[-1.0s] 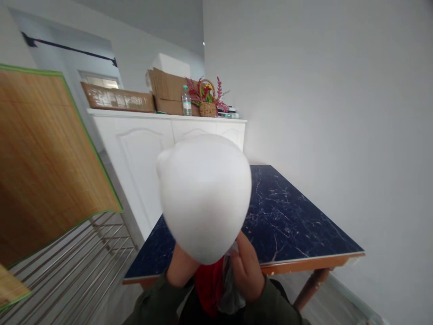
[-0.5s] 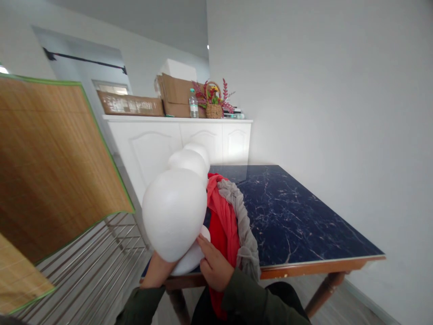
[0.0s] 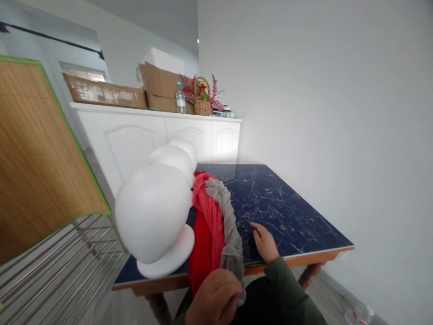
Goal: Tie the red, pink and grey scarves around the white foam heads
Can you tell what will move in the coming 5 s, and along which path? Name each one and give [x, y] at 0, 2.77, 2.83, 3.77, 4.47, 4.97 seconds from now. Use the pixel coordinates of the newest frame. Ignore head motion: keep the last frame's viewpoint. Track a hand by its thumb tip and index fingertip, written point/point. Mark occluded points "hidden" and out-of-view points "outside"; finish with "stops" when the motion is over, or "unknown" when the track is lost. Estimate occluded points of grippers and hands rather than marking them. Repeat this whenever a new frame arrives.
white foam head: [154, 217] hidden [251, 193] [270, 187] stops
grey scarf: [229, 226] [229, 226] [229, 226] [231, 222] [247, 230] [290, 234]

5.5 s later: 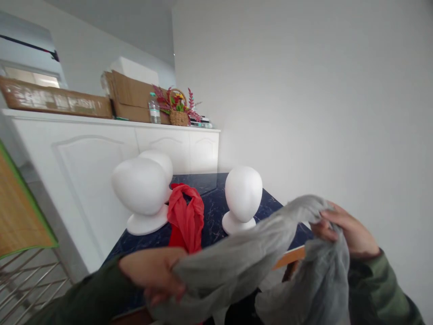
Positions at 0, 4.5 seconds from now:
grey scarf: [264, 246] [255, 195]
left hand: [187, 287]/[182, 292] [243, 213]/[241, 201]
right hand: [317, 207]/[322, 219] [264, 203]/[266, 197]

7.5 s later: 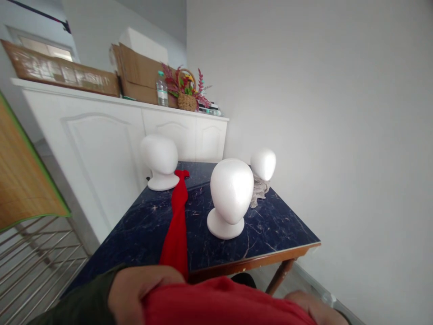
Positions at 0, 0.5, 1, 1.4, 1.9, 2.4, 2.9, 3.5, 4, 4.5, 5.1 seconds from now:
white foam head: [231, 196] [231, 196] [231, 196] [231, 196] [231, 196] [231, 196] [231, 196] [231, 196] [231, 196] [244, 190] [283, 178]
pink scarf: [223, 304] [233, 141] [204, 221] [218, 235] [219, 238] [219, 244] [221, 245] [220, 238] [225, 228] [235, 233] [267, 204]
right hand: [302, 324]/[286, 307] [265, 148]/[266, 147] [246, 222]/[249, 214] [228, 228]/[226, 224] [216, 230]/[219, 220] [218, 226]/[217, 225] [224, 228]/[224, 234] [229, 230]/[231, 216] [239, 222]/[238, 219] unknown

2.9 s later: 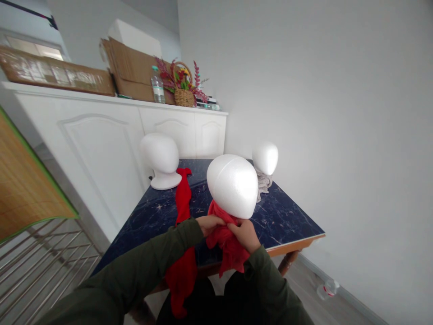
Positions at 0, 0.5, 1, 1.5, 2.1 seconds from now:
white foam head: [232, 190] [232, 190] [232, 190] [247, 186] [286, 171]
pink scarf: [227, 241] [226, 233] [230, 224] [241, 228] [271, 198]
left hand: [228, 227]/[233, 224] [217, 224]/[222, 219] [211, 208]/[212, 207] [238, 213]/[240, 205] [271, 187]/[269, 184]
right hand: [230, 224]/[229, 230] [234, 226]/[235, 212] [243, 218]/[243, 215] unknown

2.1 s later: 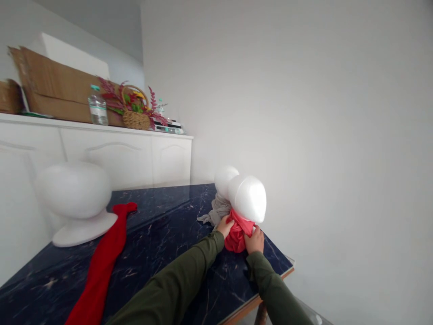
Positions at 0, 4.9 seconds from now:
pink scarf: [237, 233] [211, 274]
red scarf: [103, 264] [178, 318]
left hand: [235, 220]/[234, 215] [48, 263]/[35, 289]
right hand: [245, 232]/[255, 225] [183, 243]/[185, 246]

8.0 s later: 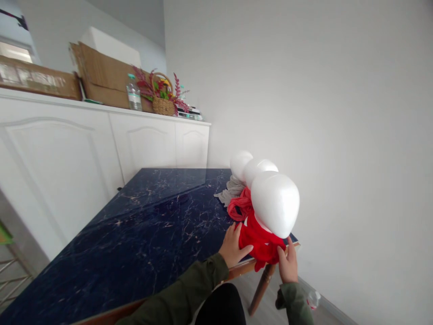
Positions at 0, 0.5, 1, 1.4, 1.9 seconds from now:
left hand: [250, 247]/[240, 224] [178, 264]/[190, 252] [178, 269]/[190, 253] stops
right hand: [280, 248]/[285, 236] [184, 258]/[178, 245] [181, 260]/[174, 248] [180, 260]/[174, 248] unknown

